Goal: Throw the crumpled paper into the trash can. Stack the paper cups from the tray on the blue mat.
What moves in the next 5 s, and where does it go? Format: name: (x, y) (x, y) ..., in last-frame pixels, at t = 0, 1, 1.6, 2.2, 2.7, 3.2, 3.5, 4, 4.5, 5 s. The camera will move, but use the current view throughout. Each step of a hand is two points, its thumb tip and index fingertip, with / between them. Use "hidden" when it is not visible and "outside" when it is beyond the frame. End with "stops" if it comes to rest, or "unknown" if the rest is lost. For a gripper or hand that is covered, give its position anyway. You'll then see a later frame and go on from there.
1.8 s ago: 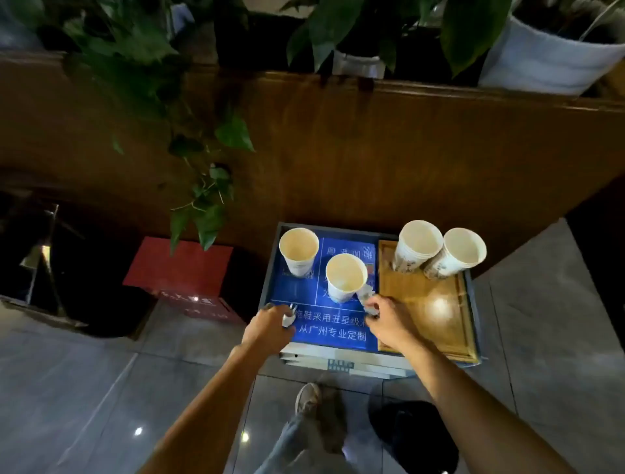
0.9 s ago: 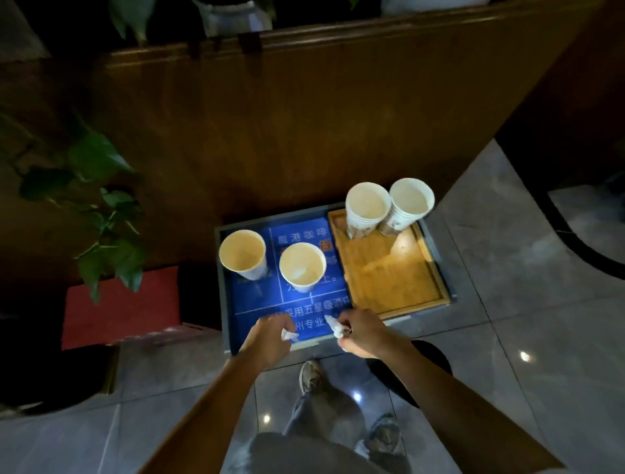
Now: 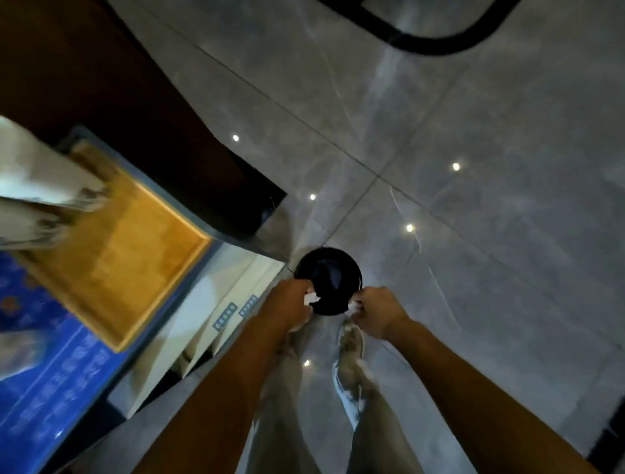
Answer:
crumpled white paper: (311, 298) (329, 284) (312, 290) (312, 290) (312, 290) (312, 290) (312, 290) hidden hidden hidden
crumpled white paper: (353, 307) (335, 292) (330, 289) (330, 289) (330, 289) (330, 289) (330, 289) hidden hidden hidden
white printed paper cup: (27, 225) (27, 225) (27, 225) (27, 225) (27, 225) (27, 225) (27, 225) (27, 225) (20, 198) outside
white printed paper cup: (44, 171) (44, 171) (44, 171) (44, 171) (44, 171) (44, 171) (44, 171) (44, 171) (15, 170) (5, 173)
left hand: (312, 305)/(313, 293) (319, 292)/(320, 291) (308, 329)/(307, 322) outside/(281, 469) outside outside outside outside (3, 238)/outside outside
right hand: (358, 314)/(359, 316) (337, 291)/(337, 288) (339, 326)/(343, 321) (368, 465)/(376, 453) (303, 472)/(320, 454) (219, 455)/(233, 428) (78, 370)/(100, 317) outside (4, 210)/outside outside

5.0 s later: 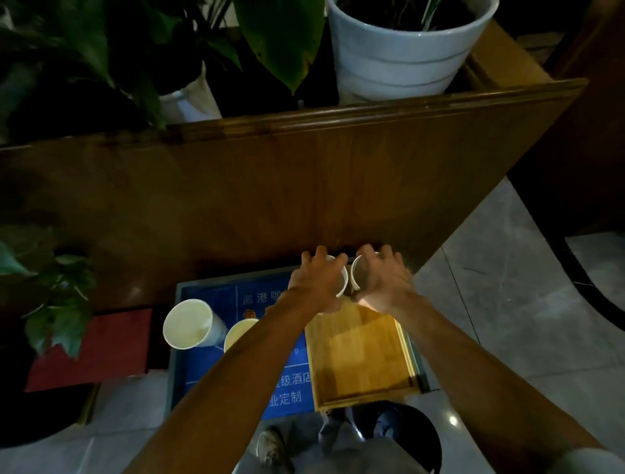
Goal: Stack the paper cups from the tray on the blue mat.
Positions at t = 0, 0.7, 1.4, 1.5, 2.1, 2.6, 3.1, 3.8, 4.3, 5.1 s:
white printed paper cup: (337, 278) (254, 293) (124, 338) (128, 336) (161, 348) (175, 383) (189, 394) (183, 389) (182, 378) (187, 283)
white printed paper cup: (359, 275) (320, 284) (212, 349) (213, 350) (227, 354) (229, 376) (228, 387) (236, 378) (231, 362) (217, 277)
white paper cup: (193, 325) (193, 325) (193, 325) (193, 325) (193, 325) (196, 397) hidden hidden hidden hidden
white paper cup: (239, 333) (239, 333) (239, 333) (239, 333) (239, 333) (245, 396) hidden hidden hidden hidden
left hand: (337, 306)/(341, 260) (268, 325)/(258, 268) (132, 370)/(120, 313) (137, 369)/(126, 312) (163, 380)/(165, 325) (170, 424)/(183, 358) (189, 442)/(198, 364) (177, 436)/(185, 363) (178, 423)/(185, 352) (191, 317)/(185, 269)
right hand: (350, 302)/(361, 256) (309, 305)/(329, 248) (199, 375)/(213, 315) (201, 376)/(215, 317) (213, 389)/(228, 326) (204, 416)/(233, 341) (200, 437)/(231, 344) (224, 393)/(247, 342) (220, 395)/(236, 332) (210, 306)/(222, 262)

